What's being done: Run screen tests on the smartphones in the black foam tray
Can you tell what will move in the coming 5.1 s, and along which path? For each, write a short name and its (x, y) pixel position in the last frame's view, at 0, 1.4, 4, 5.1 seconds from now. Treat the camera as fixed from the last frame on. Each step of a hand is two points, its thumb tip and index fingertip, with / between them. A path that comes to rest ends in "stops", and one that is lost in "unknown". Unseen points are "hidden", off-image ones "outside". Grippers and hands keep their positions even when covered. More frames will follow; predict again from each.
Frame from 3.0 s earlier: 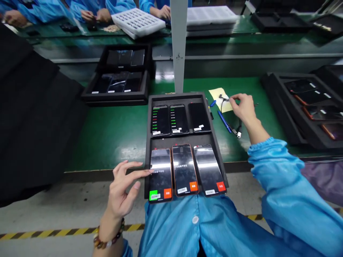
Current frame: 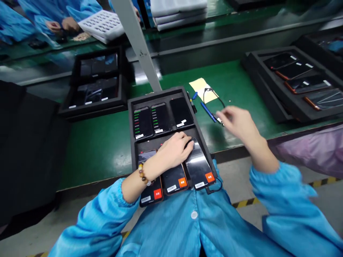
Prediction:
short black USB adapter cable: (219, 104) hidden (171, 187) (171, 187)
short black USB adapter cable: (207, 104) (207, 104) hidden (158, 195)
left hand: (154, 146)/(153, 147) (133, 152)/(135, 147) (107, 160)/(112, 156) (108, 161)/(112, 156)

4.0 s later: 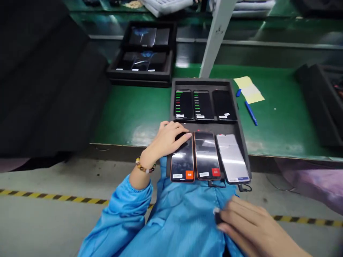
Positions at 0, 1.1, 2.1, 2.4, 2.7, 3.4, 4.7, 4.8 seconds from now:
left hand: (152, 138)/(151, 137) (152, 140)/(151, 137) (136, 131)/(135, 119) (132, 123)/(134, 114) (131, 125)/(134, 116) (142, 155)/(135, 134) (148, 174)/(140, 140) (146, 174)/(139, 140)

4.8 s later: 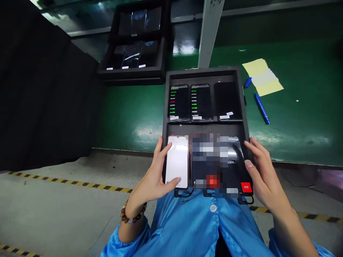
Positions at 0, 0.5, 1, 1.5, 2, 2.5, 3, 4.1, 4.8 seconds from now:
blue pen: (262, 109) (262, 109) (241, 150) (210, 213) (197, 209) (214, 210) (277, 142) (269, 123) (277, 123)
left hand: (139, 182)/(130, 148) (133, 169)/(127, 144) (126, 148)/(122, 132) (126, 139)/(124, 125) (125, 140)/(124, 126) (129, 149)/(124, 130) (144, 186)/(139, 154) (138, 171)/(133, 146) (135, 157)/(130, 140)
right hand: (209, 167)/(208, 146) (221, 154)/(219, 140) unknown

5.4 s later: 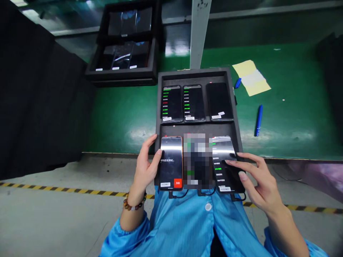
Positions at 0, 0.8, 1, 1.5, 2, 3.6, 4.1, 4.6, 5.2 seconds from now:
short black USB adapter cable: (238, 198) (238, 198) (238, 198) (239, 201) (241, 208) hidden (289, 96) (291, 105) (291, 105)
short black USB adapter cable: (206, 193) (206, 193) (206, 193) (206, 193) (206, 193) hidden (289, 96) (291, 105) (291, 105)
short black USB adapter cable: (178, 196) (178, 196) (178, 196) (179, 198) (178, 198) hidden (290, 96) (284, 103) (284, 103)
left hand: (120, 154)/(115, 139) (120, 154)/(116, 139) (121, 154)/(118, 140) (122, 205)/(128, 204) (132, 200)/(142, 197) (168, 224)/(187, 197) (111, 153)/(113, 145) (119, 153)/(115, 138) (122, 164)/(115, 143)
right hand: (203, 179)/(193, 168) (201, 179)/(191, 169) (201, 179)/(190, 168) (191, 208)/(195, 206) (190, 209)/(193, 218) unknown

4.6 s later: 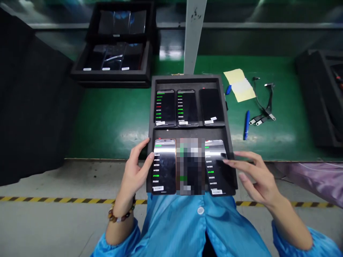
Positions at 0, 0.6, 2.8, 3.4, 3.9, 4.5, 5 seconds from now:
black foam tray of smartphones: (189, 132) (189, 132) outside outside outside stops
black foam tray of smartphones: hidden hidden hidden hidden outside (144, 7) (139, 125)
left hand: (111, 158)/(107, 143) (115, 170)/(108, 148) (203, 147)/(188, 141) outside (72, 51)/(65, 49) (49, 73)/(45, 76) (80, 198)/(74, 188)
right hand: (202, 175)/(190, 164) (177, 190)/(161, 179) outside outside unknown

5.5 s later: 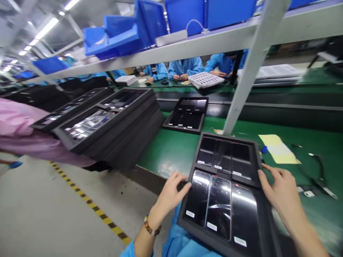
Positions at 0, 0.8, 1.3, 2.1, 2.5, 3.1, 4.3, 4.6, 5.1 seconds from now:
black foam tray of smartphones: (225, 186) (240, 209) stops
left hand: (152, 189)/(152, 182) (182, 150)/(176, 139) (183, 160)/(170, 144) (177, 159)/(173, 148) (175, 157)/(174, 146) (192, 156)/(186, 143) (198, 149)/(192, 144) (200, 155)/(191, 148) (185, 148)/(182, 144)
right hand: (220, 176)/(221, 169) (207, 162)/(212, 159) unknown

